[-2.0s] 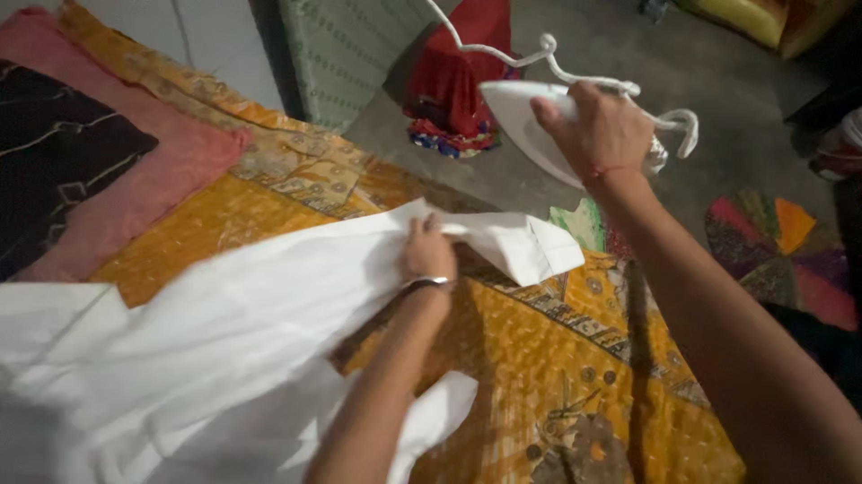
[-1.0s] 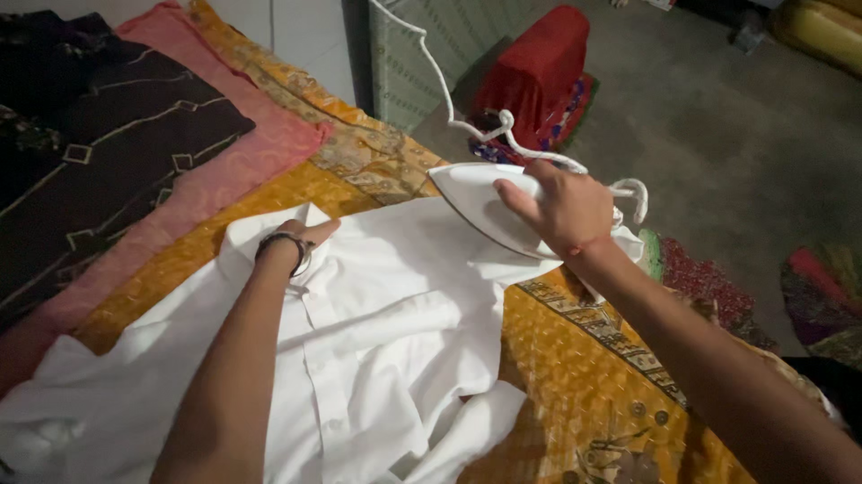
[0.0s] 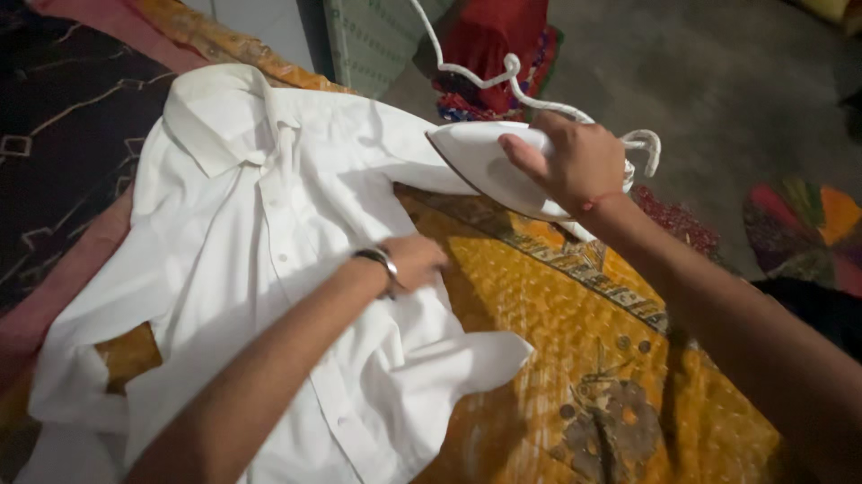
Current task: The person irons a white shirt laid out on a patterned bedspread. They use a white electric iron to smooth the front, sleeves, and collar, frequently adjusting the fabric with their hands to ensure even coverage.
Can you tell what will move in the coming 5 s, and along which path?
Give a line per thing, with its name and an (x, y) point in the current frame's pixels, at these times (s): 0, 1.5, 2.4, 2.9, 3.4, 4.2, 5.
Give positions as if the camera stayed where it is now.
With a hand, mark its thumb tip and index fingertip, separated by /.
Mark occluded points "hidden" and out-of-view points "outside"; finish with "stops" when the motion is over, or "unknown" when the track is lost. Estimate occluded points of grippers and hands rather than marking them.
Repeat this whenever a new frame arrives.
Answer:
white electric iron: (515, 167) (540, 218) (587, 147) (575, 130) (460, 187) (459, 192) (365, 200)
white button-up shirt: (290, 276) (330, 309) (330, 290) (350, 291) (354, 300) (358, 281) (355, 292)
left hand: (436, 281)/(441, 268) (531, 381)/(554, 383) (448, 198)/(448, 190) (466, 203)/(472, 197) (310, 165)/(287, 156) (327, 109)/(297, 105) (265, 206)/(261, 182)
right hand: (504, 144)/(534, 135) (518, 183)/(547, 158) (577, 113)/(611, 120) (574, 90)/(597, 108) (456, 152)/(480, 162) (454, 174)/(472, 176) (346, 185)/(345, 155)

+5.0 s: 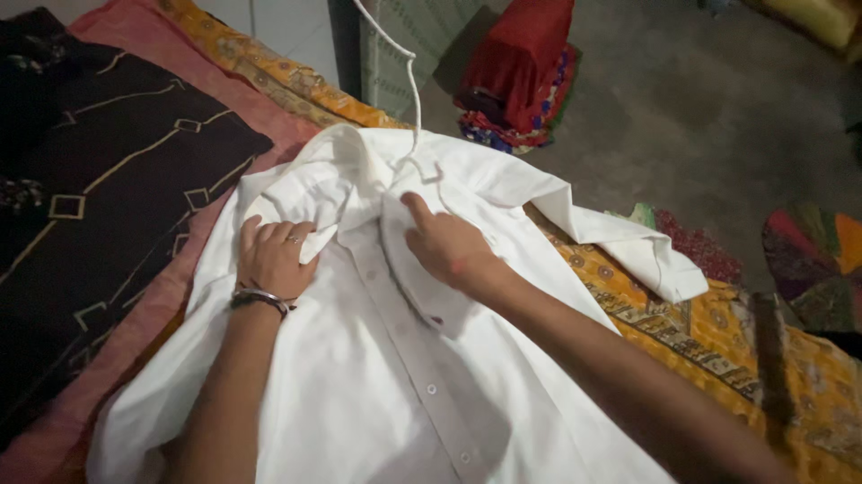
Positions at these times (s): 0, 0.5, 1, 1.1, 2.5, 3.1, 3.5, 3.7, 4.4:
white electric iron: (434, 253) (435, 263) (429, 200) (426, 190) (460, 289) (393, 252) (443, 320) (501, 382) (485, 306)
left hand: (315, 254)/(310, 227) (375, 255)/(361, 222) (340, 238)/(340, 212) (334, 237)/(337, 213) (327, 238)/(327, 212) (316, 239)/(322, 208) (325, 240)/(325, 218) (369, 279)/(367, 252) (407, 325)/(391, 287)
right hand: (413, 236)/(410, 201) (422, 240)/(424, 206) (417, 169)/(413, 140) (414, 159)/(409, 131) (445, 266)/(437, 232) (370, 227)/(365, 195) (427, 299)/(415, 263) (492, 368)/(473, 321) (472, 276)/(463, 240)

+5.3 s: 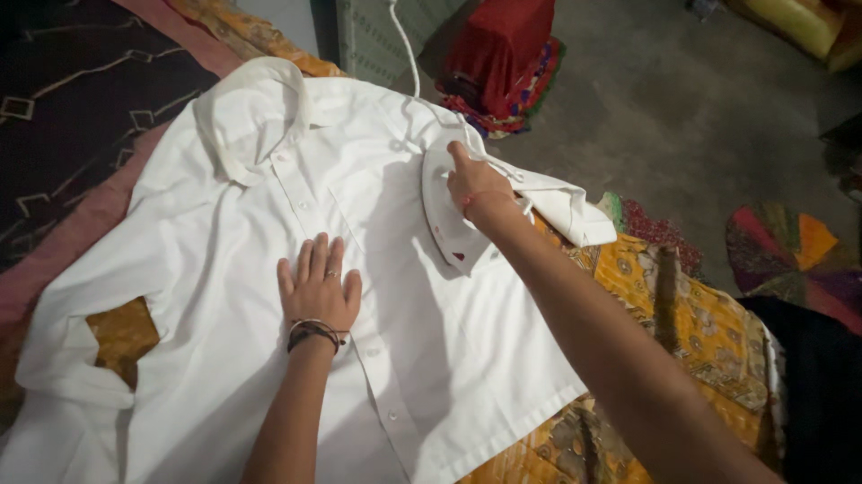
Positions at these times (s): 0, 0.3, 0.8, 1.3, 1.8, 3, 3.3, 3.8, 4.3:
white electric iron: (463, 202) (501, 259) (480, 320) (491, 327) (470, 371) (548, 426) (598, 366) (460, 340) (528, 301)
left hand: (353, 275)/(336, 241) (351, 275)/(334, 240) (340, 288)/(336, 261) (326, 321)/(319, 288) (338, 339)/(330, 301) (414, 371)/(409, 340) (405, 365)/(401, 335) (336, 320)/(320, 285) (335, 322)/(328, 289)
right hand: (451, 175)/(454, 150) (496, 237)/(488, 202) (476, 326)/(450, 288) (497, 324)/(472, 309) (480, 377)/(451, 373) (557, 449)/(539, 453) (616, 381)/(591, 373) (470, 338)/(449, 317) (536, 307)/(521, 289)

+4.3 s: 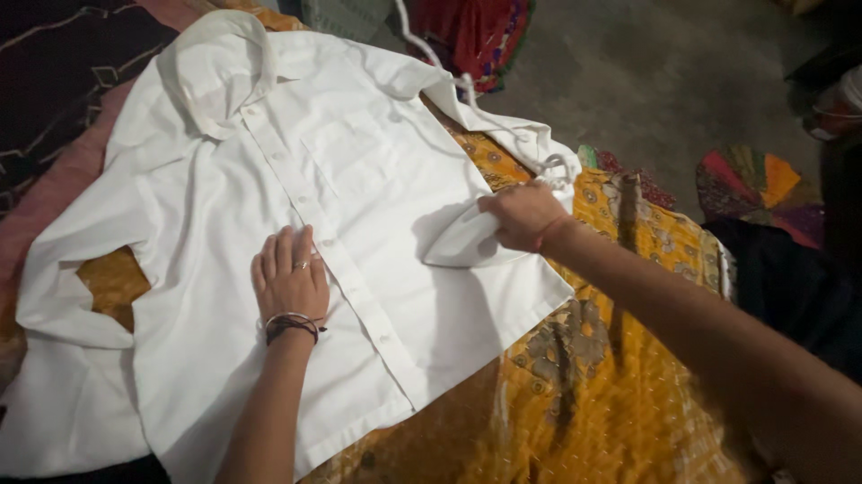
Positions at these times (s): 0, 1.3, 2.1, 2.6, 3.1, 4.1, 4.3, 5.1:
white electric iron: (493, 229) (437, 271) (421, 260) (384, 279) (413, 255) (419, 220) (384, 196) (399, 153)
white button-up shirt: (312, 235) (312, 235) (321, 240) (328, 233) (333, 245) (331, 238) (321, 231) (334, 236)
left hand: (317, 258)/(308, 228) (316, 265)/(301, 239) (196, 348)/(132, 349) (198, 419)/(198, 416) (171, 457)/(168, 451) (172, 269)/(136, 241) (149, 246)/(99, 218) (106, 244)/(85, 241)
right hand: (501, 233)/(486, 218) (409, 256)/(409, 225) (420, 253)/(398, 232) (380, 274)/(355, 253) (412, 249)/(392, 226) (418, 213)/(404, 187) (381, 189)/(367, 164) (401, 144)/(391, 119)

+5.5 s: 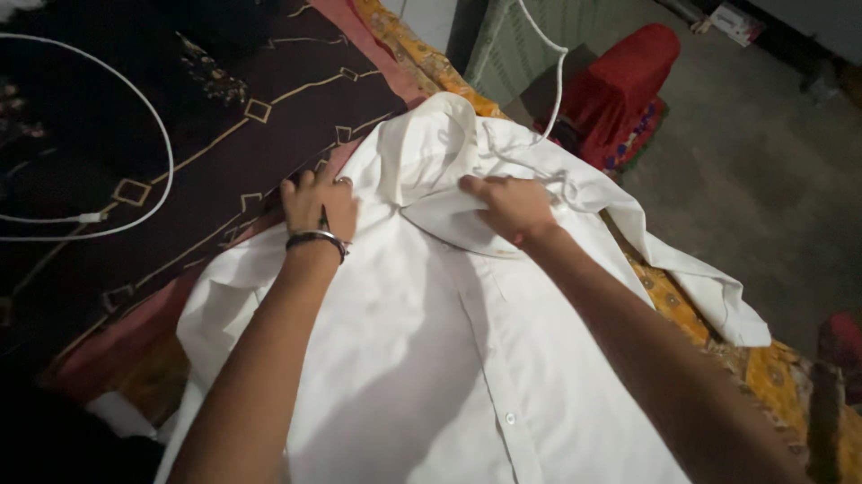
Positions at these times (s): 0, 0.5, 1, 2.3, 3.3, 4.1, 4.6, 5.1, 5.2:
white electric iron: (474, 219) (539, 213) (514, 236) (663, 394) outside (790, 341) (802, 319) (741, 326) (728, 331)
left hand: (356, 195)/(339, 180) (317, 163)/(306, 167) (377, 215)/(354, 177) (478, 372)/(477, 326) (505, 424)/(513, 374) (536, 328)/(549, 300) (507, 304)/(532, 288) (379, 302)/(369, 269) (346, 321)/(313, 295)
right hand: (480, 213)/(467, 187) (544, 204)/(534, 177) (517, 225)/(506, 200) (684, 402)/(646, 378) (716, 473)/(683, 483) (804, 344)/(795, 313) (815, 314)/(828, 282) (757, 320)/(763, 289) (744, 321)/(747, 291)

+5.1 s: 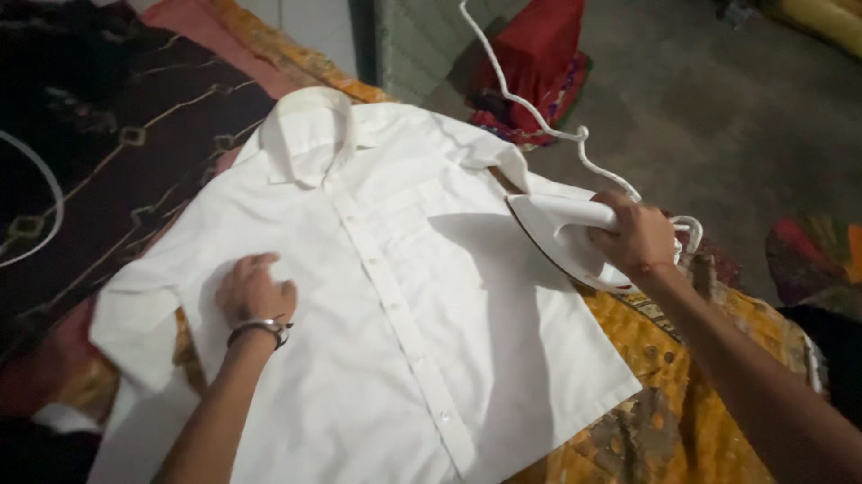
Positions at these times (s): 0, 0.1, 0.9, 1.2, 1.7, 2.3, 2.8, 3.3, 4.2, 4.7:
white electric iron: (583, 239) (572, 245) (530, 272) (542, 276) (599, 279) (568, 273) (540, 242) (488, 224) (479, 241) (397, 255)
white button-up shirt: (377, 289) (384, 289) (324, 339) (297, 358) (280, 367) (301, 368) (309, 349) (302, 345) (288, 368) (288, 368)
left hand: (287, 288)/(275, 261) (262, 310)/(228, 293) (99, 372)/(106, 366) (85, 398)/(85, 381) (417, 333)/(423, 290) (454, 301)/(456, 291) (338, 239)/(327, 218) (347, 233)/(351, 225) (292, 260)/(292, 236) (294, 258)/(295, 234)
right hand: (592, 231)/(593, 204) (580, 233)/(579, 208) (538, 258)/(534, 222) (547, 261)/(542, 221) (602, 268)/(593, 239) (571, 267)/(568, 240) (549, 238)/(542, 214) (496, 226)/(486, 202) (476, 244)/(466, 226) (402, 250)/(388, 234)

